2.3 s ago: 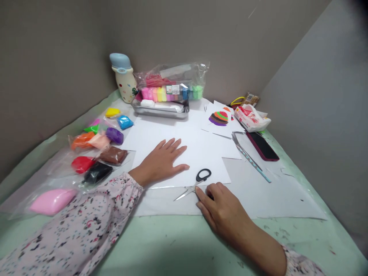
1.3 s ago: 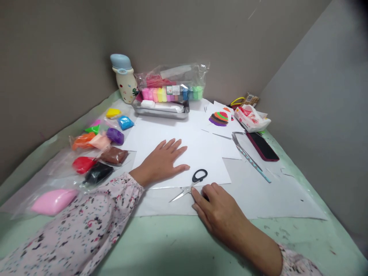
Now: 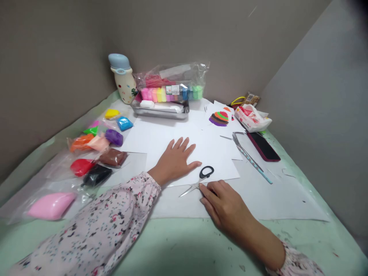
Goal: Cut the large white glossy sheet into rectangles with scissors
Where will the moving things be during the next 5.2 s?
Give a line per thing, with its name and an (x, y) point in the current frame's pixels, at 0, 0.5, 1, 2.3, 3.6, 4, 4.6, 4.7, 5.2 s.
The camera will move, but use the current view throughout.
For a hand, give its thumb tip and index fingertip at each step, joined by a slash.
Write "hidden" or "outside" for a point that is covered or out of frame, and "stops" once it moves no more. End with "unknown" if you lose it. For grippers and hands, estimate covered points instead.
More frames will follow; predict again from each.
black-handled scissors: (197, 185) (197, 187) (197, 189) (189, 188) (185, 191) (179, 188) (179, 190) (177, 190) (175, 191)
left hand: (200, 164)/(195, 146) (200, 164)/(195, 146) (200, 164)/(195, 146) (194, 163)/(191, 146) (184, 163)/(184, 147) unknown
right hand: (204, 199)/(198, 186) (205, 201)/(198, 188) (204, 204)/(197, 191) (195, 204)/(190, 191) (191, 204)/(185, 200) (186, 202)/(181, 199) (185, 205)/(179, 201) (184, 203)/(178, 199) (182, 204)/(177, 201)

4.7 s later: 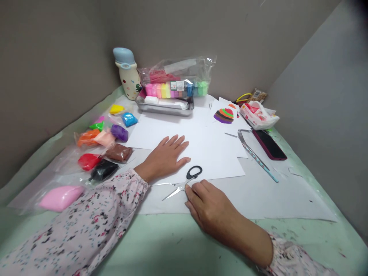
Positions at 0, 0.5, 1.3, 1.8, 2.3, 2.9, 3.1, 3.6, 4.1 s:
black-handled scissors: (182, 186) (180, 186) (175, 188) (173, 188) (171, 188) (169, 187) (169, 187) (168, 187) (187, 215)
right hand: (189, 199)/(183, 195) (187, 199)/(182, 197) (182, 204)/(182, 208) (182, 205)/(181, 211) (180, 205)/(178, 210) (181, 203)/(176, 208) (180, 204)/(176, 208) (181, 203)/(173, 205) (202, 224)/(191, 218)

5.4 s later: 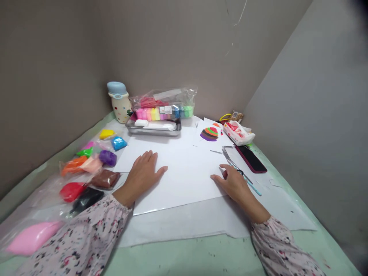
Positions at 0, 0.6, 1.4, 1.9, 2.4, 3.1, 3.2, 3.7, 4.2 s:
black-handled scissors: (225, 176) (230, 182) (242, 194) stops
large white glossy sheet: (179, 172) (184, 173) (233, 133) (173, 209) (192, 194) (180, 187) stops
left hand: (164, 167)/(156, 156) (161, 158)/(154, 149) (146, 143)/(150, 144) (159, 155)/(153, 146) unknown
right hand: (214, 173)/(219, 166) (222, 166)/(222, 170) (258, 171)/(259, 165) (218, 252)/(203, 262) (218, 181)/(219, 181) (209, 166)/(207, 167) (209, 166)/(207, 167) (209, 171)/(213, 177) (213, 172)/(214, 173)

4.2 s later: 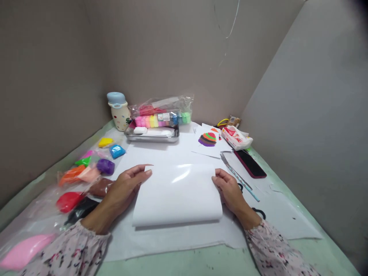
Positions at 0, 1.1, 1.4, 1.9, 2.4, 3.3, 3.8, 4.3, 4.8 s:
left hand: (154, 172)/(153, 168) (160, 178)/(155, 175) (160, 181)/(155, 174) (160, 181)/(155, 176) (160, 180)/(154, 175) (161, 179)/(152, 181) stops
right hand: (211, 178)/(212, 179) (211, 174)/(211, 166) (211, 172)/(213, 178) (208, 174)/(215, 181) (209, 174)/(217, 182) (209, 174)/(216, 182) (209, 174)/(217, 182) (209, 174)/(217, 181) (208, 174)/(214, 182)

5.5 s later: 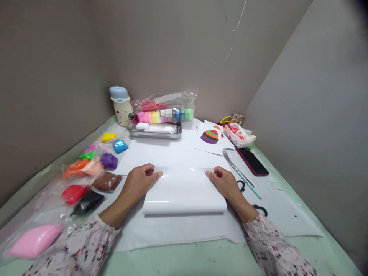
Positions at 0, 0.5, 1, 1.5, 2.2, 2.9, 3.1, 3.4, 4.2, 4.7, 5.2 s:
left hand: (162, 173)/(152, 178) (161, 172)/(152, 178) (161, 172)/(152, 178) (162, 172)/(152, 178) (161, 173)/(153, 177) (161, 172)/(154, 175) (161, 172)/(153, 175) (161, 172)/(153, 175) (161, 172)/(154, 168) (162, 172)/(165, 175) (161, 173)/(166, 176)

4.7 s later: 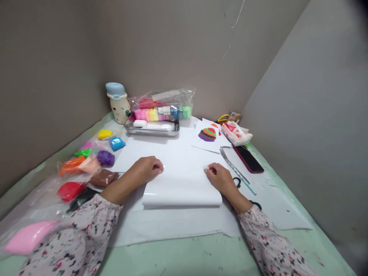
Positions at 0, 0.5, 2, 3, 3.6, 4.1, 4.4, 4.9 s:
left hand: (160, 169)/(162, 172) (159, 171)/(163, 173) (176, 181)/(169, 167) (176, 182)/(170, 169) (180, 188)/(172, 169) (181, 188)/(172, 169) (179, 187)/(172, 169) (177, 186)/(172, 170)
right hand: (207, 169)/(207, 172) (207, 169)/(208, 173) (207, 169)/(209, 172) (207, 168)/(209, 173) (207, 168)/(209, 173) (208, 167)/(209, 171) (196, 196)/(190, 198) (181, 223)/(174, 226)

